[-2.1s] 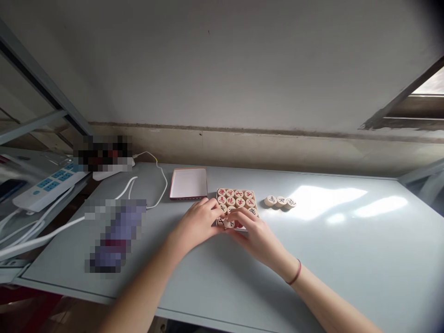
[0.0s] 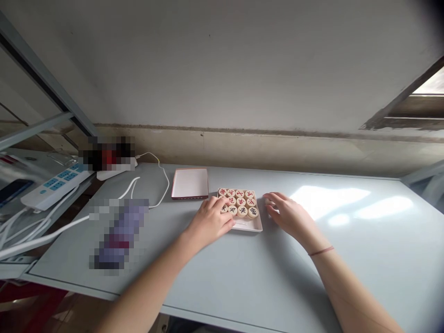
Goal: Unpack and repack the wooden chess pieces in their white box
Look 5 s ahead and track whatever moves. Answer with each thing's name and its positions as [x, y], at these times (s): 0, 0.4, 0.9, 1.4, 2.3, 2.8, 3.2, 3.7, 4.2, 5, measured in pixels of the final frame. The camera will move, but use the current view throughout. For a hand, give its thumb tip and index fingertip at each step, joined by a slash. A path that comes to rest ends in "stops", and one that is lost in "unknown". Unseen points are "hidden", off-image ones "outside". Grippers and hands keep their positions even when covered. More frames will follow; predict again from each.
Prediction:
stack of wooden chess pieces: [271, 203] [265, 200] [247, 210] [240, 221] [234, 219] [234, 220] [234, 220] hidden hidden hidden
stack of wooden chess pieces: [282, 202] [282, 202] [282, 202] [282, 202] [282, 202] [282, 202] [282, 202] [281, 204] [280, 205] [252, 219]
left hand: [234, 221]/[231, 221] [242, 219]/[244, 208] [236, 213]/[241, 207] [243, 226]/[242, 225] [235, 228]/[235, 213] [236, 228]/[238, 215] [236, 228]/[238, 216] [244, 235]/[241, 223] [244, 234]/[242, 221] [254, 235]/[249, 209]
right hand: [270, 204]/[263, 198] [258, 203]/[258, 198] [249, 210]/[248, 205] [251, 207]/[250, 203] [241, 220]/[241, 222] [242, 221]/[244, 227] [242, 225]/[238, 227] [269, 205]/[268, 195] [278, 204]/[271, 199] [246, 220]/[247, 222]

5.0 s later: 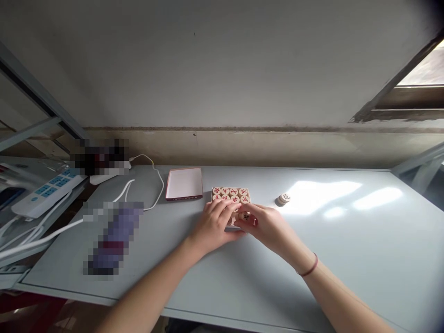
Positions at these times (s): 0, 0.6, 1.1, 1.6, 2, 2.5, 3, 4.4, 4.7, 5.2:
printed chess box lid: [184, 184] [184, 184] [184, 184] [184, 184] [184, 184] [184, 184] [184, 184] [184, 184] [184, 184] [240, 165]
stack of wooden chess pieces: [245, 216] [238, 220] [237, 220] hidden hidden hidden hidden [235, 215] stops
stack of wooden chess pieces: [283, 200] [283, 200] [283, 200] [283, 200] [278, 202] [276, 206] [247, 211] [248, 217] [245, 213] [245, 215]
left hand: [247, 232]/[242, 207] [243, 237]/[242, 220] [234, 224]/[233, 212] [247, 233]/[248, 218] [252, 234]/[250, 216] [260, 222]/[257, 208] [251, 217]/[251, 207] [240, 225]/[235, 205] [214, 187]/[208, 181] [208, 182]/[213, 178]
right hand: [239, 218]/[240, 219] [255, 216]/[244, 214] [240, 223]/[236, 226] [274, 203]/[273, 192] [284, 204]/[274, 199] [277, 203]/[268, 202] [247, 209]/[243, 207] [250, 222]/[253, 225] [248, 220]/[248, 217] [252, 201]/[257, 182]

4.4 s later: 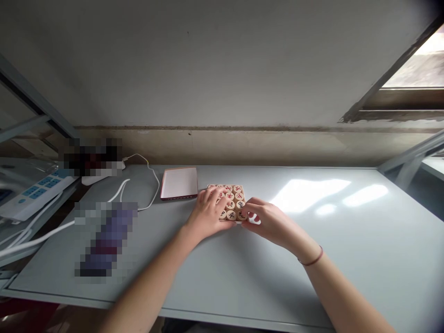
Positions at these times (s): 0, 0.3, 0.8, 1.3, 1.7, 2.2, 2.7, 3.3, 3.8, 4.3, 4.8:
printed chess box lid: [179, 183] [179, 183] [233, 164] [228, 189] [224, 194] [224, 202] [223, 196] stops
left hand: [235, 224]/[229, 204] [209, 187]/[203, 181] [202, 181]/[208, 177] [212, 186]/[214, 187] [205, 192]/[208, 189] [209, 208]/[207, 205] [209, 197]/[207, 203] [196, 178]/[197, 184] stops
right hand: [244, 221]/[247, 223] [242, 218]/[242, 216] [245, 200]/[251, 180] [242, 195]/[242, 184] [239, 200]/[237, 191] [240, 217]/[236, 202] [237, 208]/[234, 197] [246, 178]/[248, 184] [247, 183]/[249, 189] stops

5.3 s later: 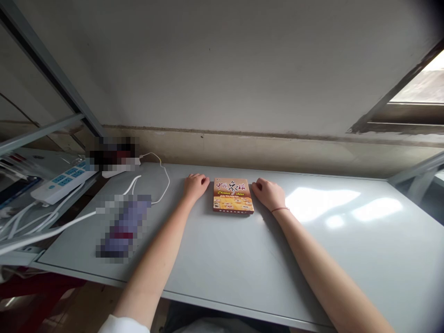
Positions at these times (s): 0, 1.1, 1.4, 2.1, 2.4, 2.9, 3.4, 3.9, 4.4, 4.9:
left hand: [206, 178]/[205, 185] [206, 178]/[205, 185] [206, 179]/[205, 185] [206, 178]/[205, 185] [206, 178]/[205, 185] [206, 178]/[205, 185] [206, 178]/[205, 185] [206, 179]/[205, 186] [224, 183]/[224, 182] [222, 183]/[224, 180]
right hand: [255, 185]/[257, 191] [255, 184]/[257, 191] [255, 185]/[257, 191] [255, 184]/[256, 191] [255, 185]/[257, 191] [255, 185]/[257, 191] [255, 184]/[257, 191] [255, 185]/[256, 191] [250, 179]/[252, 193] [247, 180]/[250, 194]

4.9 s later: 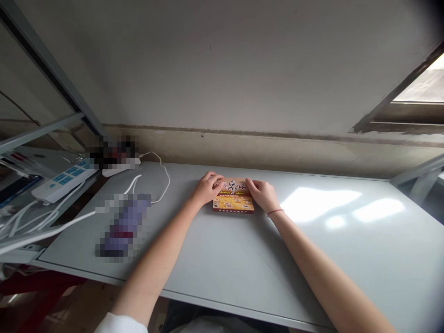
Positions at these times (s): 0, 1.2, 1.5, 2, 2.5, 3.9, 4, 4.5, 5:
printed chess box lid: [233, 194] [197, 184] [195, 192] [187, 190] stops
round wooden chess piece: hidden [217, 181] [217, 181] [217, 181] [217, 181] hidden hidden [213, 184] [237, 190]
left hand: [222, 183]/[224, 179] [187, 182]/[191, 175] [197, 190]/[198, 186] [214, 188]/[215, 190] [210, 190]/[212, 187] [216, 182]/[211, 185] [216, 182]/[211, 185] [214, 184]/[212, 185] [239, 191]/[237, 188]
right hand: [247, 179]/[250, 194] [257, 187]/[254, 185] [250, 192]/[246, 194] [248, 192]/[244, 194] [246, 194]/[241, 194] [242, 195]/[238, 196] [242, 195]/[238, 196] [243, 195]/[238, 196] [238, 198]/[235, 183]

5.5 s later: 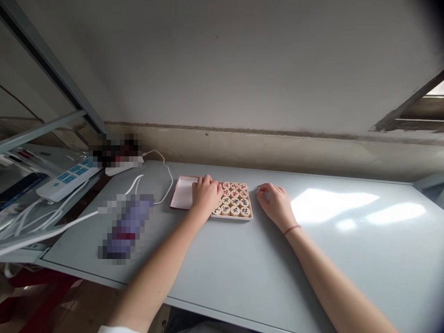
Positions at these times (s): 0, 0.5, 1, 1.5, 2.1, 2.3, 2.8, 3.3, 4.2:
round wooden chess piece: [262, 191] [261, 192] [261, 192] [249, 193] [263, 189] [264, 189] [264, 187] [261, 180] [258, 175]
round wooden chess piece: hidden hidden hidden [246, 197] [263, 193] [264, 193] [264, 191] [262, 185] [259, 178]
left hand: [218, 185]/[217, 188] [218, 184]/[215, 189] [218, 184]/[220, 187] [246, 192]/[248, 191] [216, 179]/[219, 180] [216, 181]/[220, 182] [212, 183]/[216, 179] [213, 182]/[217, 184] [216, 181]/[218, 178]
right hand: [260, 192]/[260, 192] [258, 195]/[258, 192] [258, 196]/[258, 192] [244, 201]/[242, 190] [264, 188]/[265, 186] [263, 193]/[260, 189] [263, 191]/[259, 186] [261, 185]/[259, 181] [257, 179]/[258, 175]

